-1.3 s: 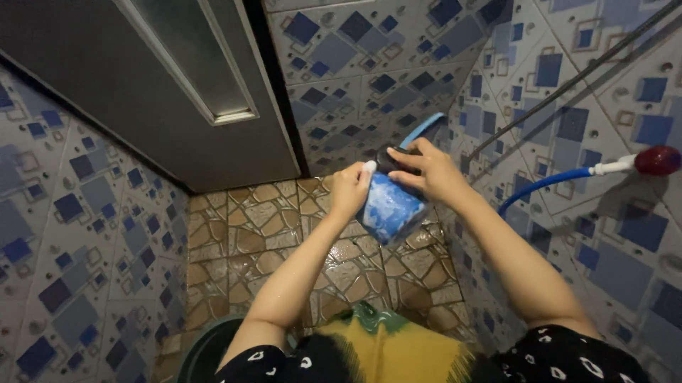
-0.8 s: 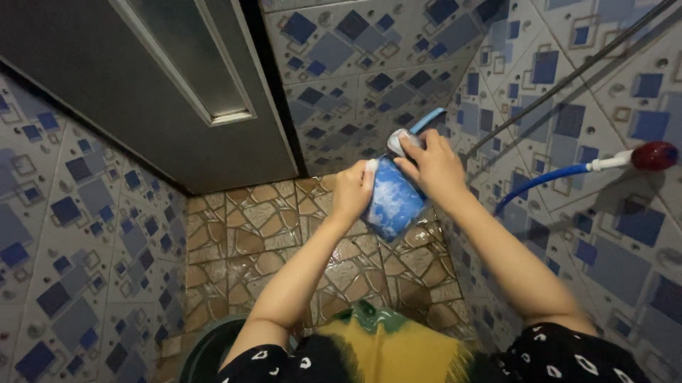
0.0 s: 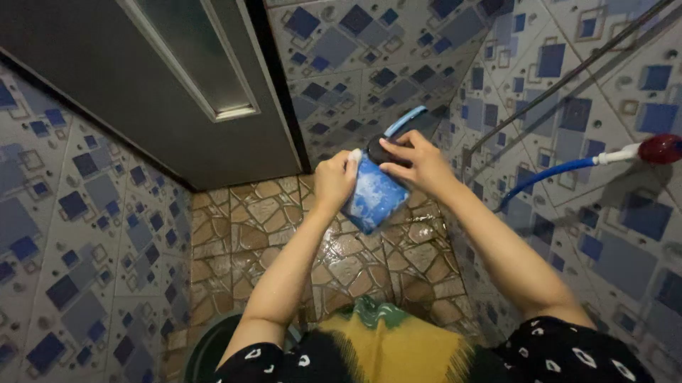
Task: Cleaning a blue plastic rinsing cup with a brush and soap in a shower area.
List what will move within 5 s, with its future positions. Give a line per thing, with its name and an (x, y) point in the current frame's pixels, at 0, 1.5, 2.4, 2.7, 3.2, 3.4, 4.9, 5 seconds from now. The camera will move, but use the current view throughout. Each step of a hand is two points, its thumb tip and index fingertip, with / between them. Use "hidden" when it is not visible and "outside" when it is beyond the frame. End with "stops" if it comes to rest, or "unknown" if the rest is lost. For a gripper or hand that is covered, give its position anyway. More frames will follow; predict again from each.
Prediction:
blue plastic rinsing cup with handle: (374, 194) (389, 195) (393, 195) (393, 191) (390, 193) stops
black scrub brush with white bristles: (390, 156) (405, 155) (403, 149) (423, 123) (399, 146) (400, 148) (402, 154) (409, 142)
left hand: (356, 156)/(355, 158) (363, 152)/(363, 152) (365, 158)/(365, 159) (360, 155)/(363, 155) (362, 157)/(364, 157) (363, 157)/(364, 157) (374, 158)/(372, 161) (375, 159)/(374, 162)
right hand: (382, 169)/(380, 141) (400, 172)/(394, 143) (396, 168)/(392, 141) (410, 137)/(420, 108) (391, 164)/(387, 138) (391, 157)/(396, 131) (392, 161)/(394, 134) (397, 152)/(402, 125)

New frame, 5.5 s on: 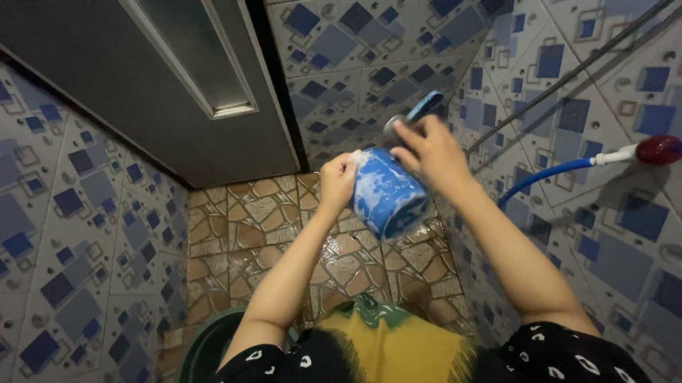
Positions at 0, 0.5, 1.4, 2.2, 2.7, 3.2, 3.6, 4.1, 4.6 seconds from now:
black scrub brush with white bristles: (405, 135) (395, 159) (388, 160) (426, 109) (400, 152) (401, 140) (396, 154) (408, 136) (398, 155)
left hand: (355, 159)/(360, 157) (354, 158)/(356, 159) (359, 160)/(360, 159) (365, 151)/(363, 155) (361, 149)/(360, 153) (363, 148)/(362, 152) (362, 149)/(361, 152) (366, 150)/(365, 155) (359, 150)/(358, 154)
right hand: (395, 153)/(398, 124) (386, 172)/(383, 146) (380, 160)/(381, 135) (413, 124)/(422, 93) (391, 170)/(391, 143) (392, 159)/(393, 130) (388, 164)/(387, 137) (394, 152)/(397, 124) (392, 170)/(389, 142)

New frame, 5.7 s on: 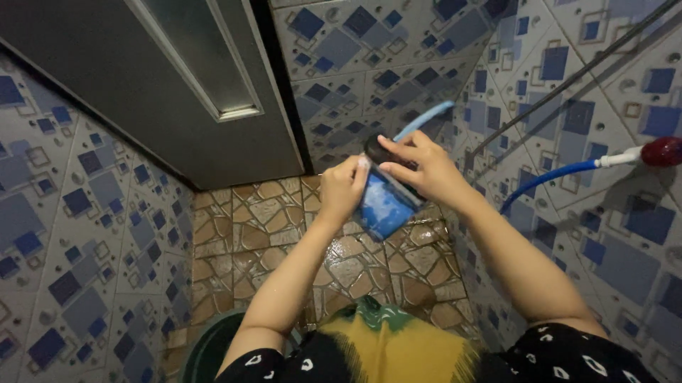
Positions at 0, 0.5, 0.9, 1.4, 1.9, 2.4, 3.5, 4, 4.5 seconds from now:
blue plastic rinsing cup with handle: (385, 202) (387, 196) (386, 197) (390, 195) (381, 189) (364, 202) (386, 217) (383, 204) (405, 207)
black scrub brush with white bristles: (391, 162) (395, 151) (390, 158) (395, 160) (426, 160) (408, 161) (414, 142) (469, 123) (422, 126)
left hand: (363, 158)/(363, 160) (363, 161)/(364, 160) (362, 164)/(364, 161) (365, 160)/(368, 155) (340, 155)/(347, 161) (345, 160)/(359, 156) (363, 174)/(368, 172) (360, 170)/(368, 167) (400, 161)/(406, 167)
right hand: (385, 168)/(383, 137) (389, 160)/(393, 132) (384, 165)/(386, 138) (390, 168)/(393, 139) (419, 171)/(413, 143) (404, 176)/(403, 146) (404, 162)/(407, 137) (462, 111)/(479, 89) (411, 129)/(433, 85)

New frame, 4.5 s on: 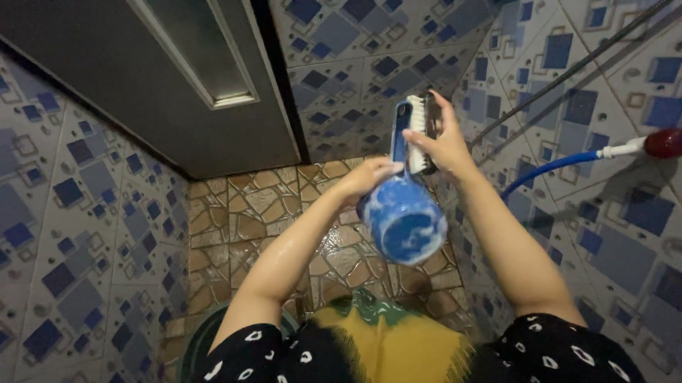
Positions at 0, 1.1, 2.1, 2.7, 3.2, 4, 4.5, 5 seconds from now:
blue plastic rinsing cup with handle: (403, 213) (386, 218) (383, 217) (382, 220) (383, 215) (384, 219) (401, 203) (383, 122)
black scrub brush with white bristles: (422, 133) (410, 145) (405, 158) (402, 157) (412, 133) (403, 145) (410, 135) (401, 151)
left hand: (399, 167)/(405, 173) (386, 182)/(391, 182) (385, 178)/(389, 177) (385, 179)/(389, 180) (383, 171)/(386, 171) (383, 178)/(391, 176) (387, 161)/(392, 143) (368, 140)/(375, 131)
right hand: (410, 135)/(434, 93) (411, 158)/(407, 135) (408, 164)/(400, 141) (406, 163)/(397, 140) (406, 155)/(402, 130) (401, 151)/(396, 129) (410, 129)/(412, 100) (412, 138)/(405, 127)

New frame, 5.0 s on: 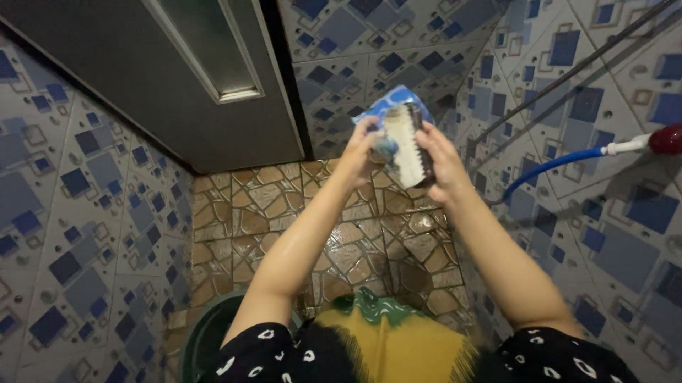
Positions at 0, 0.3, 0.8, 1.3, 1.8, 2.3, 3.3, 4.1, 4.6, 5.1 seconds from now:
blue plastic rinsing cup with handle: (392, 114) (387, 100) (392, 87) (399, 76) (374, 59) (368, 52) (372, 55) (371, 79) (386, 122) (376, 108)
black scrub brush with white bristles: (410, 146) (414, 165) (380, 184) (385, 180) (383, 171) (398, 181) (393, 164) (389, 156) (388, 151) (400, 126)
left hand: (376, 132)/(383, 123) (366, 139)/(343, 105) (349, 109)/(375, 104) (351, 96)/(368, 85) (328, 86)/(352, 72) (312, 86)/(341, 65) (319, 88)/(334, 69) (329, 105)/(363, 97) (348, 124)/(365, 126) (341, 120)/(362, 121)
right hand: (423, 133)/(416, 120) (420, 156)/(418, 135) (388, 197)/(372, 169) (392, 199)/(373, 174) (387, 194)/(377, 168) (392, 198)/(398, 174) (392, 188)/(391, 167) (384, 178)/(380, 155) (388, 169)/(378, 148) (398, 148)/(392, 124)

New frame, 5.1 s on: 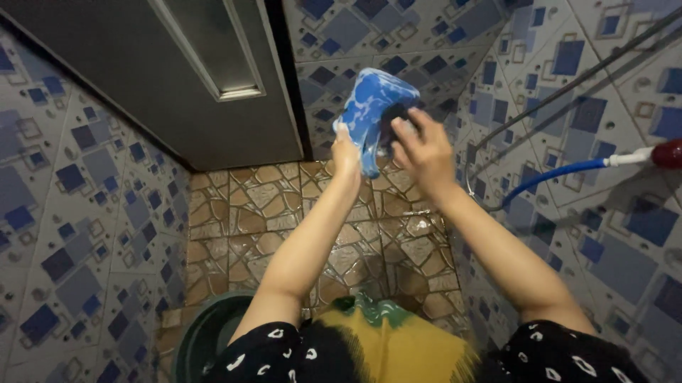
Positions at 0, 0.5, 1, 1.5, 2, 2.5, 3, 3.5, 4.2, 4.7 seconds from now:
blue plastic rinsing cup with handle: (375, 111) (387, 114) (383, 102) (389, 91) (395, 88) (334, 114) (344, 163) (335, 175) (339, 183) (340, 177)
black scrub brush with white bristles: (400, 128) (379, 150) (381, 162) (384, 153) (382, 161) (402, 171) (414, 156) (396, 151) (428, 125) (385, 155)
left hand: (340, 122)/(360, 124) (345, 123)/(365, 125) (340, 122)/(361, 115) (352, 123)/(355, 101) (347, 110)/(357, 91) (327, 118)/(327, 113) (372, 137)/(379, 145) (356, 150)/(354, 151) (363, 152)/(358, 155) (364, 147)/(361, 147)
right hand: (397, 150)/(392, 126) (386, 172)/(373, 148) (380, 181)/(371, 157) (379, 185)/(373, 160) (381, 182)/(376, 157) (395, 171)/(408, 133) (423, 140)/(413, 131) (402, 156)/(414, 129) (404, 144)/(416, 115) (383, 163)/(382, 139)

